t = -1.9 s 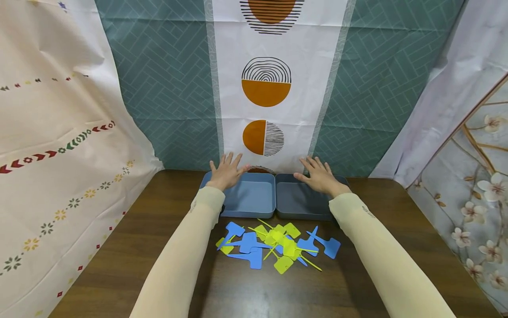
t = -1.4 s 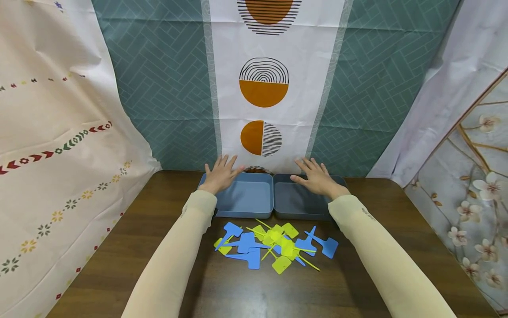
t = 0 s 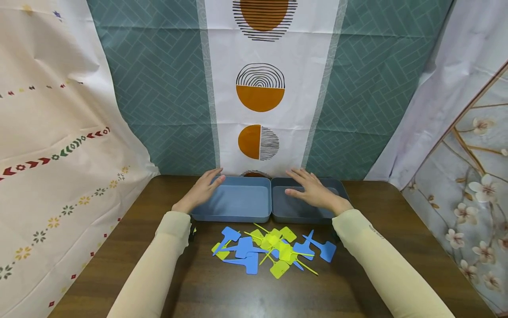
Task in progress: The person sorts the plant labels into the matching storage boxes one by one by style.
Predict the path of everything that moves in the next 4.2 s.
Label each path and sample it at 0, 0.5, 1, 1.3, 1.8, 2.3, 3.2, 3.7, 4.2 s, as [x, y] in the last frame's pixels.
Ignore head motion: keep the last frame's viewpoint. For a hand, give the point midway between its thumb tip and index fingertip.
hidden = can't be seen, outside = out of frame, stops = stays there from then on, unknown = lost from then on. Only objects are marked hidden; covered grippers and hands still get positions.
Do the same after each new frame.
left hand: [220, 173] [209, 173] [199, 177] [195, 179] [191, 183] [190, 187] [193, 196] unknown

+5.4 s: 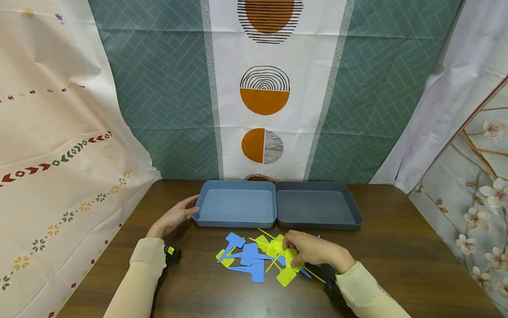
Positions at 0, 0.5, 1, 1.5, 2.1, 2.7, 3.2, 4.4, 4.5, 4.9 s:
yellow plastic plant label: [292, 257] [292, 254] [292, 249] [293, 243] [297, 238] [302, 227] [310, 213] [314, 194] stops
right hand: [286, 259] [285, 254] [284, 243] [287, 236] [291, 230] [296, 221] [305, 207] [309, 187] stops

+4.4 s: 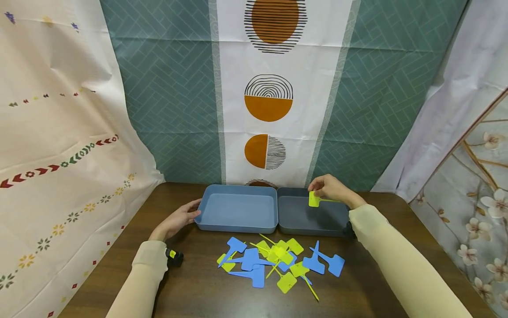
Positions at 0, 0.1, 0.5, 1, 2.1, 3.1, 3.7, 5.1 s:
yellow plastic plant label: [316, 200] [316, 200] [314, 202] [314, 203] [310, 214] stops
right hand: [310, 193] [310, 193] [308, 195] [307, 196] [308, 191] [306, 204] [306, 217] [318, 256]

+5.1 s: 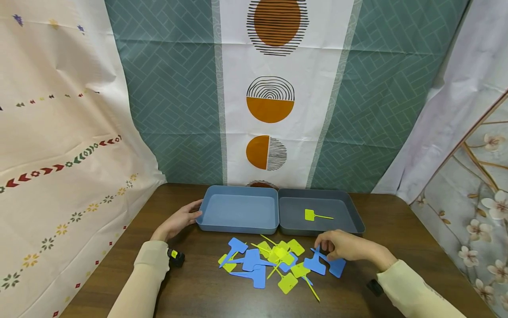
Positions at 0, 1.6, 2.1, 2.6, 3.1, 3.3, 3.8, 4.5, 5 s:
blue plastic plant label: [337, 266] [329, 247] [323, 240] [316, 229] [305, 219] [300, 214] [292, 206] [273, 201] [267, 199]
right hand: [319, 257] [323, 252] [319, 241] [311, 227] [302, 216] [297, 211] [288, 201] [269, 195] [263, 194]

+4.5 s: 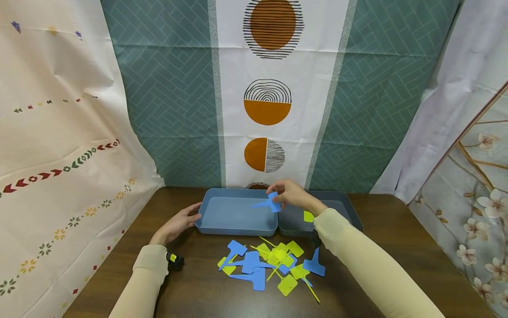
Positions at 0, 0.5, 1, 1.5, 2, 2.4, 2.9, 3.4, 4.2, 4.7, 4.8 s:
blue plastic plant label: [271, 202] [265, 201] [260, 199] [257, 202] [254, 203] [252, 204] [257, 217] stops
right hand: [267, 197] [261, 196] [258, 194] [254, 195] [252, 196] [249, 196] [248, 194] [245, 192] [259, 204] [276, 218] [278, 221]

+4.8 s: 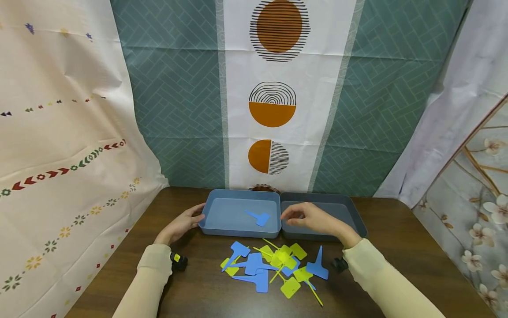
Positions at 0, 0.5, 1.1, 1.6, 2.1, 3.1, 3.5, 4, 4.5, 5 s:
yellow plastic plant label: [288, 261] [288, 261] [288, 261] [288, 261] [287, 261] [290, 257] [291, 250] [299, 237] [313, 220] [335, 204]
right hand: [282, 223] [284, 231] [285, 247] [284, 255] [283, 263] [283, 256] [285, 249] [293, 234] [309, 216] [329, 200]

